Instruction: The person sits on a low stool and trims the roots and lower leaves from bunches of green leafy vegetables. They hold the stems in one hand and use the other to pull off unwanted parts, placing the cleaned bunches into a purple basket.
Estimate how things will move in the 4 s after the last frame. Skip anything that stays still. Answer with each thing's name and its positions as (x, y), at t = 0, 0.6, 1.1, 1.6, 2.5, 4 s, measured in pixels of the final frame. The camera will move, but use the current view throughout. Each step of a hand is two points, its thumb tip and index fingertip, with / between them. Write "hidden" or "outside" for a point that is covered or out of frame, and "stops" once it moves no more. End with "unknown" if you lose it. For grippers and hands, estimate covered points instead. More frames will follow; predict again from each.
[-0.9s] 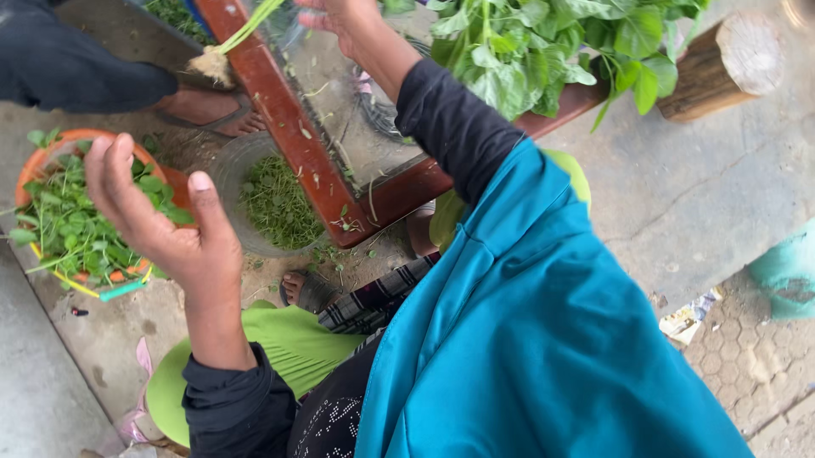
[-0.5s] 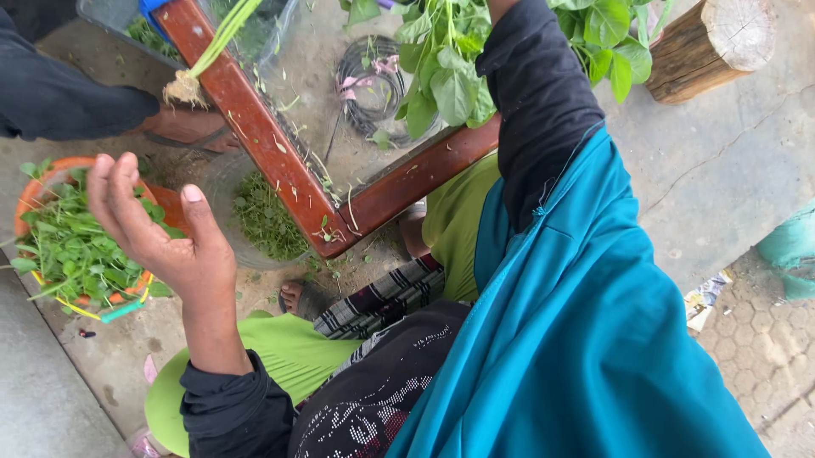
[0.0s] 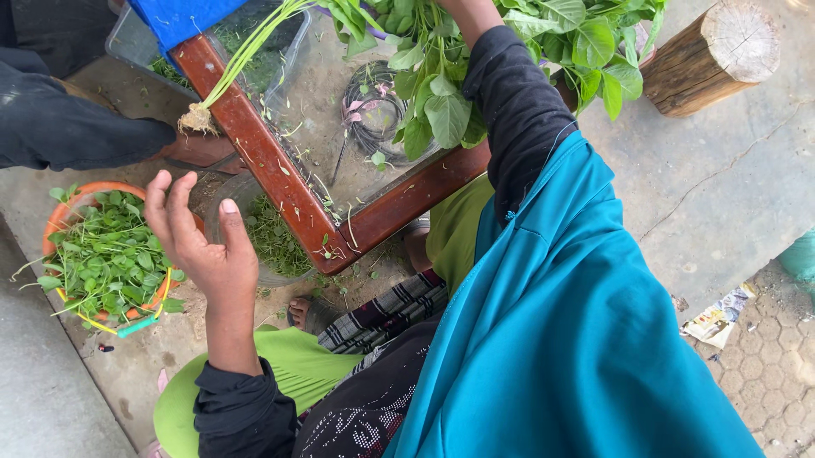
bunch of leafy greens with roots: hidden hidden (224, 153) (166, 189) (100, 244) (117, 247)
left hand: (227, 202)/(197, 183) (219, 204)/(194, 185) (147, 221)/(247, 203) (212, 221)/(186, 191) (159, 229)/(110, 215) (177, 231)/(159, 219)
right hand: (410, 10)/(411, 7) outside (258, 112)/(224, 107) (223, 147)/(172, 141) (216, 206)/(205, 200) (205, 135)/(198, 139)

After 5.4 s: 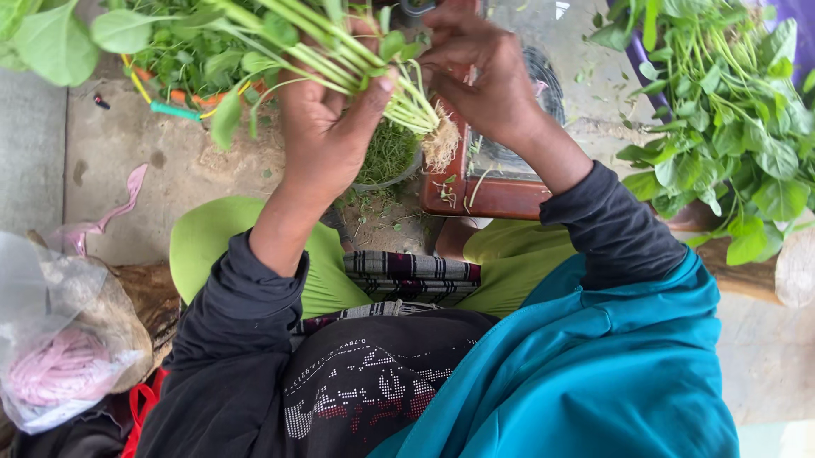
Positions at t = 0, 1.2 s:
bunch of leafy greens with roots: (312, 45) (353, 6)
left hand: (390, 75)/(366, 41) (415, 106)/(389, 35)
right hand: (437, 74)/(418, 58) (422, 82)/(415, 57)

